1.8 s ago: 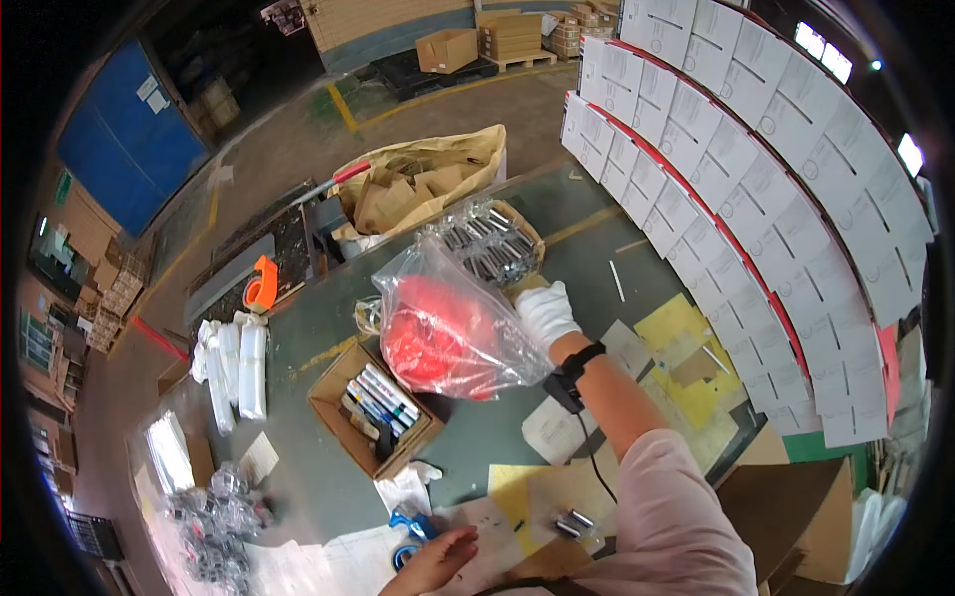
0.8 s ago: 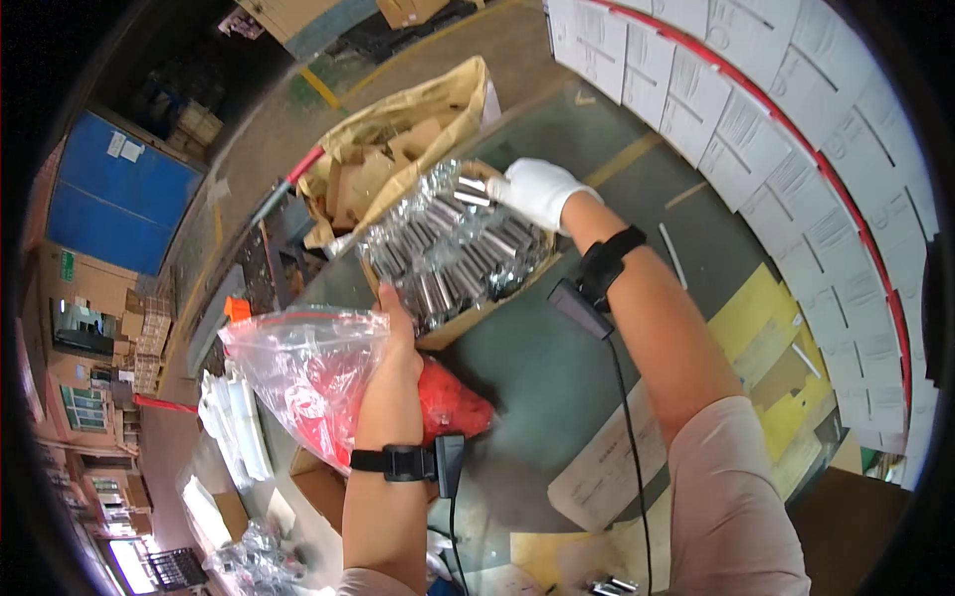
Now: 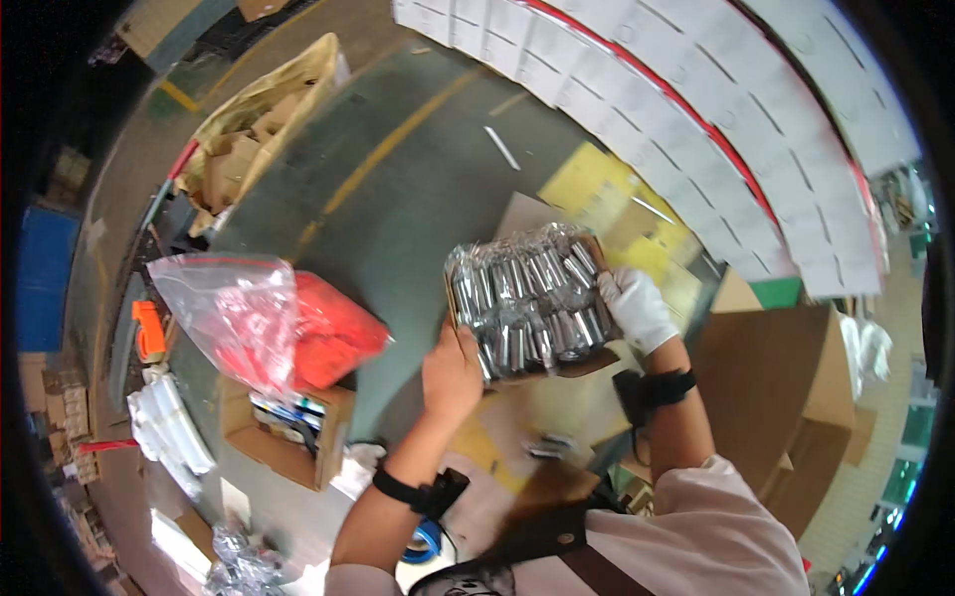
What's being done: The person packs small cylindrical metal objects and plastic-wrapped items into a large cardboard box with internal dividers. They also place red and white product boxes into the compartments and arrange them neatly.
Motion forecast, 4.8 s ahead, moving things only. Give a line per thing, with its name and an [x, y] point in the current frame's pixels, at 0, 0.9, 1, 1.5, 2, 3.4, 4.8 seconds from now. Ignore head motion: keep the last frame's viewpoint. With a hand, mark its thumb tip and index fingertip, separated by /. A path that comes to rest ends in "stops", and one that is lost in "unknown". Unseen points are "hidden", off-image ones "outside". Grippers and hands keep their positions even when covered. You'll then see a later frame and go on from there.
small cardboard box of metal cylinders: [528, 305] [588, 384] [581, 380] stops
bunch of wrapped metal cylinders: [551, 447] [551, 465] [545, 472] [526, 518] [519, 521] [501, 585] [508, 559]
bunch of wrapped metal cylinders: hidden hidden hidden [580, 402] [596, 415] [573, 370] [661, 555]
left hand: [465, 327]/[460, 329] [553, 464]/[541, 427] [540, 461]/[539, 432] [503, 486]/[520, 475] [523, 496]/[527, 484] [509, 562]/[514, 545] [498, 551]/[502, 535]
right hand: [603, 277]/[611, 294] [605, 437]/[598, 429] [599, 428]/[599, 428] [583, 409]/[577, 400] [579, 434]/[584, 418] [575, 400]/[569, 374] [653, 564]/[646, 558]

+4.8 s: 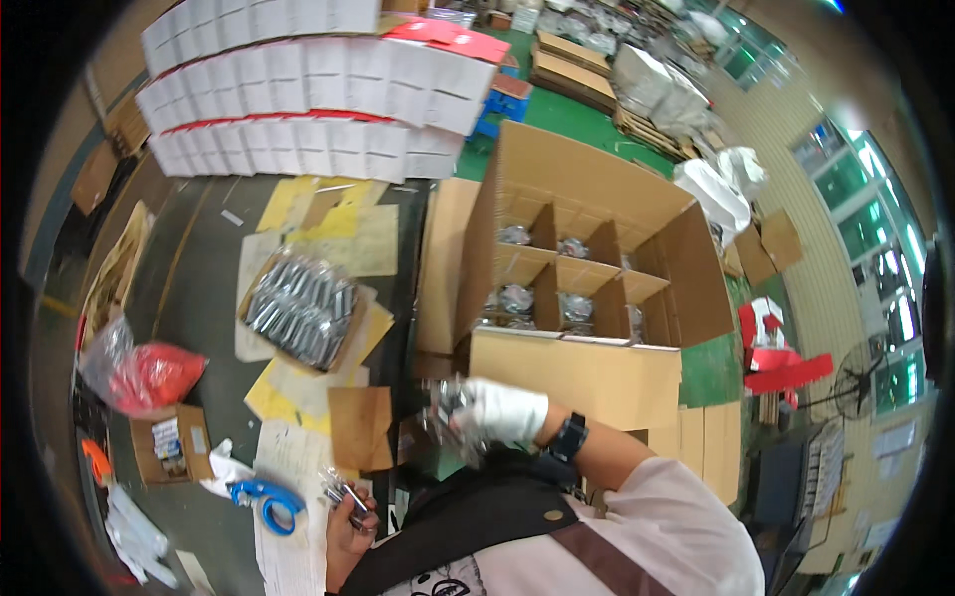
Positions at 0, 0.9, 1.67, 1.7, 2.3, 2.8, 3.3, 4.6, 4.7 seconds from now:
bunch of wrapped metal cylinders: [345, 495] hidden [505, 383] [529, 339] [498, 221] [490, 253] [482, 240] [503, 259] [504, 267]
bunch of wrapped metal cylinders: [452, 411] [480, 371] [777, 361] [796, 345] [560, 243] [537, 257] [565, 255] hidden hidden
left hand: [345, 497]/[348, 484] [485, 467]/[470, 437] [527, 406]/[516, 388] [549, 359]/[537, 346] [507, 229]/[499, 220] [485, 255]/[483, 257] [480, 242]/[473, 234] [513, 264]/[497, 264] [512, 268]/[501, 268]
right hand: [448, 424]/[437, 422] [479, 372]/[457, 366] [762, 376]/[757, 366] [790, 351]/[785, 343] [561, 260]/[556, 253] [533, 258]/[542, 261] [563, 260]/[563, 261] [534, 285]/[535, 287] [542, 282]/[543, 284]

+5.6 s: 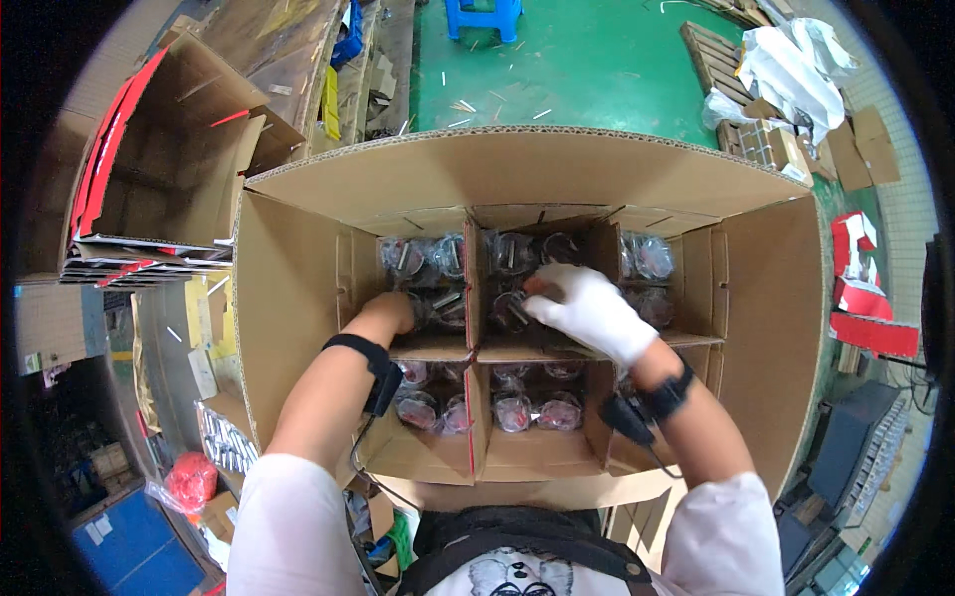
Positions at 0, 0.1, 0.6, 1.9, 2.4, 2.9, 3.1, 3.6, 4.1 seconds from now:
bunch of wrapped metal cylinders: hidden hidden hidden hidden [261, 429] [270, 421] [268, 435] [260, 523] [293, 539]
bunch of wrapped metal cylinders: hidden hidden hidden hidden hidden hidden hidden [246, 460] [277, 467]
left hand: [399, 325]/[400, 316] [403, 323]/[402, 317] [411, 309]/[409, 301] [346, 580]/[351, 571] [274, 438]/[256, 428] [289, 430]/[269, 427] [284, 443]/[268, 437] [250, 512]/[248, 497] [283, 540]/[276, 522]
right hand: [532, 306]/[535, 287] [559, 319]/[558, 302] [650, 406]/[645, 396] [556, 245]/[559, 244] [686, 231]/[680, 222] [260, 553]/[264, 550] [221, 480]/[223, 476] [246, 467]/[244, 457] [287, 473]/[278, 461]

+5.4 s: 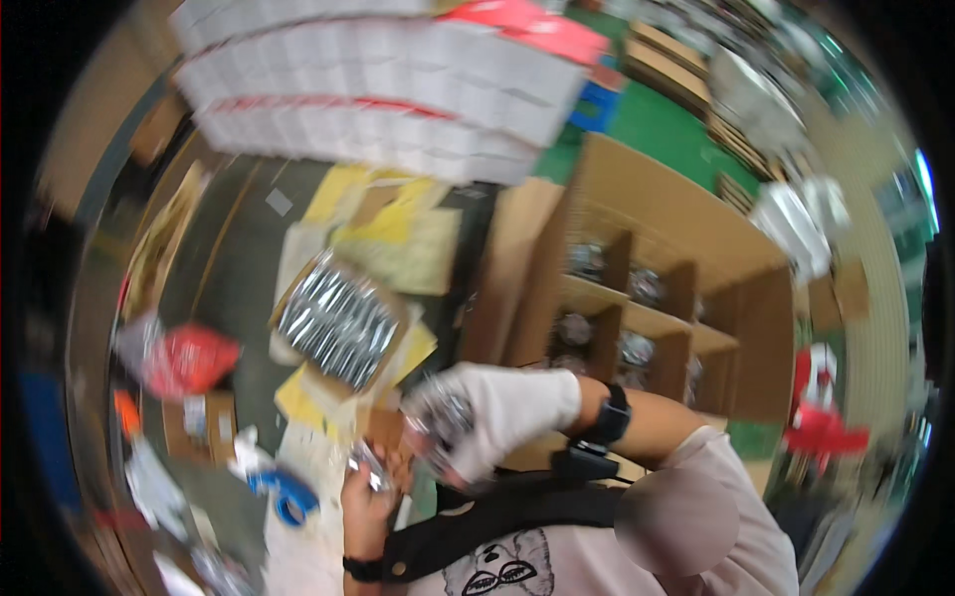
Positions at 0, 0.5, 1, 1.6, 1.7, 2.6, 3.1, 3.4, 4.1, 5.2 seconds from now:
bunch of wrapped metal cylinders: [369, 466] [565, 343] [518, 315] [554, 341] [545, 329] [531, 333] [518, 356] [517, 368] [509, 362] hidden
bunch of wrapped metal cylinders: [439, 420] [746, 401] [739, 345] [675, 295] [677, 299] [689, 309] [710, 300] [708, 298] [667, 331] hidden
left hand: [367, 463]/[367, 442] [585, 358]/[574, 343] [524, 323]/[509, 302] [561, 333]/[560, 334] [561, 335]/[556, 335] [546, 346]/[531, 342] [517, 368]/[511, 366] [515, 378]/[512, 380] [519, 366]/[498, 372] [526, 397]/[520, 400]
right hand: [453, 479]/[419, 439] [754, 401]/[748, 384] [739, 347]/[739, 335] [667, 298]/[671, 297] [668, 300]/[669, 303] [683, 314]/[690, 308] [706, 297]/[705, 300] [701, 297]/[702, 299] [671, 349]/[664, 343] [687, 344]/[685, 344]

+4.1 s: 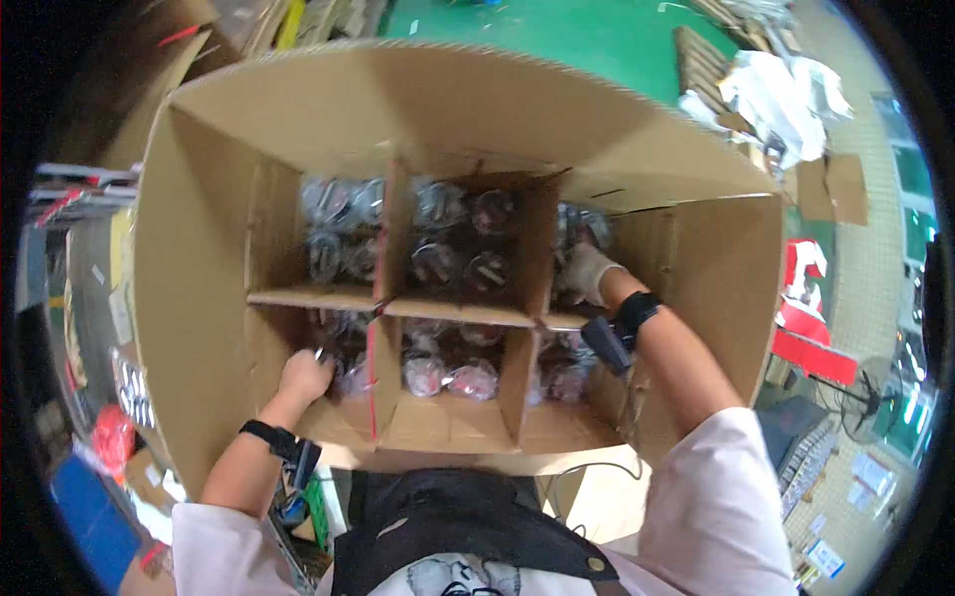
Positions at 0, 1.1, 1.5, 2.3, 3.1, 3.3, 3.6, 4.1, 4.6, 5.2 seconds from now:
bunch of wrapped metal cylinders: hidden hidden hidden hidden [121, 378] [119, 435] [155, 452] [170, 446] [188, 477] [192, 473]
left hand: [331, 360]/[315, 367] [363, 382]/[362, 380] [365, 352]/[366, 345] [145, 422]/[140, 414] [128, 384]/[120, 380] [112, 430]/[116, 420] [149, 445]/[147, 435] [160, 442]/[161, 424] [187, 480]/[185, 465] [191, 475]/[190, 463]
right hand: [570, 291]/[561, 279] [594, 285]/[595, 283] [595, 265]/[596, 266] [339, 281]/[369, 299] [153, 400]/[153, 396] [164, 382]/[158, 371] [166, 364]/[164, 359] [147, 430]/[150, 418] [158, 384]/[150, 381] [171, 393]/[163, 389]

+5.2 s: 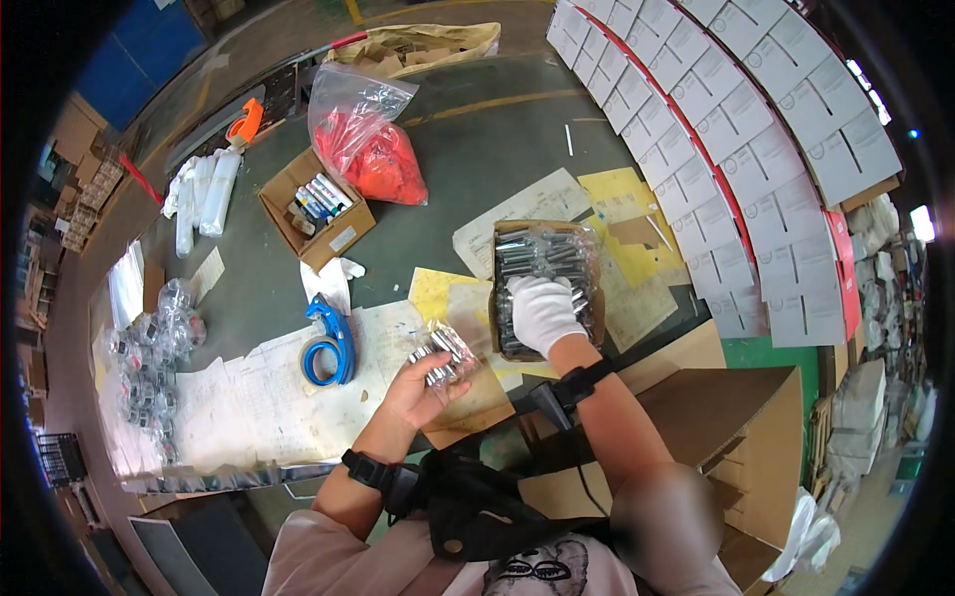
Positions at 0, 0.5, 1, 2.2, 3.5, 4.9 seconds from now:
bunch of wrapped metal cylinders: [525, 285] [563, 285] [726, 463] hidden hidden hidden
left hand: [443, 356]/[455, 348] [444, 362]/[455, 352] [471, 367]/[482, 349] [650, 497]/[651, 494] [623, 470]/[626, 461] [615, 518]/[613, 517]
right hand: [528, 305]/[526, 291] [547, 296]/[562, 275] [703, 508]/[724, 449] [653, 546]/[648, 547] [619, 540]/[622, 543] [679, 547]/[674, 549]

